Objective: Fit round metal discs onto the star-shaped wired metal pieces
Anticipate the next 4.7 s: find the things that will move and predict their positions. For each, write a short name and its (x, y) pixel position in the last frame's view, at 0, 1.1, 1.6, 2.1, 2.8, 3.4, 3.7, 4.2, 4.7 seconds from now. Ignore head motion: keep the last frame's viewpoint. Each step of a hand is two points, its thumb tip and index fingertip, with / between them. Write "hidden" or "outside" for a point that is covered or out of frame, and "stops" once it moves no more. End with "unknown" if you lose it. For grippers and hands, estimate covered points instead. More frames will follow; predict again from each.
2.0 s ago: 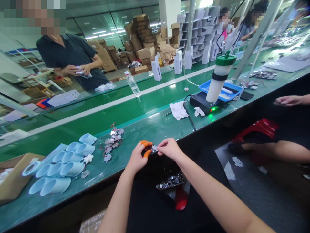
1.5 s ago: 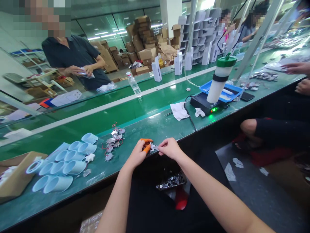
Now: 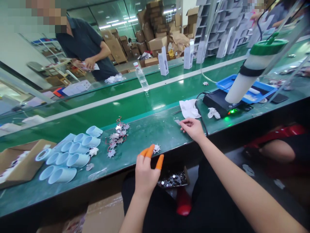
small flat grey scraper: (178, 122) (161, 143) (160, 141) (165, 136) (180, 136) stops
white wiping tissue: (189, 109) (189, 109) (189, 109) (189, 109) (188, 110) (151, 141) (155, 145) (158, 147) (159, 148)
left hand: (162, 160)/(156, 147) (160, 152)/(152, 138) (160, 152)/(152, 138) (159, 152)/(153, 138) (158, 151)/(153, 139) (154, 156)/(142, 140) (150, 157)/(147, 149) stops
right hand: (179, 123)/(180, 124) (163, 142)/(161, 144) (162, 141)/(160, 142) (168, 135)/(167, 136) (197, 109)/(197, 109) (154, 150)/(152, 149) (159, 150)/(152, 146) (161, 152)/(156, 150) (161, 154)/(157, 151)

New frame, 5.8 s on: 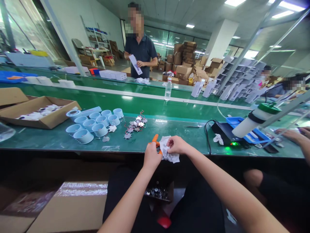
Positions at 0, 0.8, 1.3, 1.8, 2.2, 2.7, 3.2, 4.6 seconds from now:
white wiping tissue: (168, 150) (171, 143) (169, 146) (165, 151) (160, 148) (158, 148) (159, 147) (159, 145)
left hand: (159, 151)/(159, 146) (161, 149)/(160, 146) (161, 150)/(160, 146) (161, 149)/(159, 147) (158, 149)/(153, 136) (140, 170)/(134, 157) (142, 197)/(140, 183) (143, 199)/(141, 184)
right hand: (169, 152)/(168, 148) (178, 148)/(177, 149) (172, 154)/(172, 153) (166, 151)/(166, 149) (162, 150)/(162, 146) (163, 151)/(161, 148) (164, 152)/(161, 149) (164, 151)/(161, 152)

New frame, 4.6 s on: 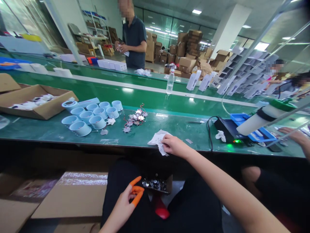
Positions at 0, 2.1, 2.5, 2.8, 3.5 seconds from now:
white wiping tissue: (159, 140) (162, 182) (165, 182) (168, 178) (160, 172)
left hand: (142, 192)/(141, 178) (156, 184)/(151, 172) (155, 183)/(157, 172) (159, 186)/(158, 172) (159, 178)/(156, 166)
right hand: (164, 146)/(161, 147) (165, 185)/(168, 183) (166, 182)/(169, 182) (169, 171)/(167, 172) (164, 178)/(165, 180)

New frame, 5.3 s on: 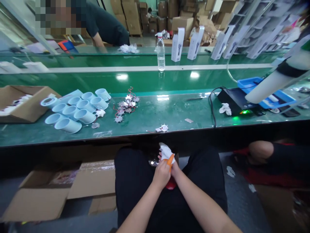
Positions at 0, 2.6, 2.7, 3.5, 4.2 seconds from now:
star-shaped wired metal piece: (164, 128) (164, 128) (164, 128) (163, 117) (177, 72)
white wiping tissue: (166, 153) (217, 89) (210, 93) (205, 103) (205, 103)
left hand: (169, 164)/(172, 158) (154, 168)/(154, 154) (153, 164)/(153, 151) (155, 106)/(160, 99) (154, 80)/(154, 74)
right hand: (167, 151)/(161, 153) (228, 92)/(227, 90) (221, 94)/(219, 92) (195, 113)/(190, 111) (194, 112)/(190, 110)

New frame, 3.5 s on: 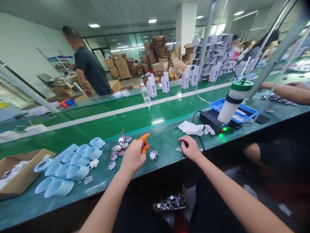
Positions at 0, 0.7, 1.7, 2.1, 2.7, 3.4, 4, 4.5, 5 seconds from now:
star-shaped wired metal piece: (154, 155) (157, 116) stops
star-shaped wired metal piece: hidden hidden hidden (116, 148) (112, 146) (146, 159) (147, 159) hidden hidden
left hand: (145, 147)/(149, 139) (143, 119)/(143, 114) (122, 152)/(120, 146) (119, 149)/(116, 144) (110, 149)/(107, 143) (135, 165)/(136, 155) (146, 163)/(147, 154) (160, 199)/(164, 183) (153, 194)/(159, 184)
right hand: (183, 143)/(178, 141) (182, 141)/(178, 140) (191, 150)/(187, 149) (193, 152)/(186, 148) (180, 157)/(179, 155) (181, 153)/(188, 157) (190, 157)/(194, 156) (189, 162)/(186, 153) (182, 166)/(181, 157)

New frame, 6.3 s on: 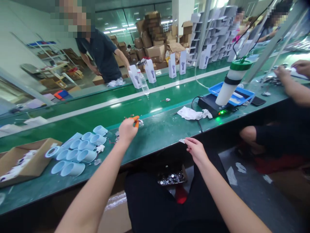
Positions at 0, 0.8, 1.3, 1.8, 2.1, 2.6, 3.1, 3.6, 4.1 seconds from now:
small flat grey scraper: (182, 140) (179, 144) (174, 147) (161, 147) (159, 148) (160, 148) (161, 147) (178, 121) (178, 119)
star-shaped wired metal piece: (141, 122) (140, 144) (152, 146) (156, 148) (156, 148) (155, 148) (153, 148) stops
left hand: (137, 123)/(138, 119) (139, 148)/(141, 140) (153, 149)/(154, 144) (155, 150)/(157, 146) (155, 150)/(158, 147) (155, 149)/(157, 146) (149, 141)/(150, 141) (170, 166)/(173, 170) (157, 163)/(158, 152)
right hand: (184, 139)/(185, 139) (180, 144)/(181, 144) (175, 147)/(176, 148) (161, 148)/(162, 149) (159, 149)/(160, 150) (159, 149)/(159, 150) (160, 147)/(161, 148) (178, 120)/(179, 120) (178, 120)/(179, 120)

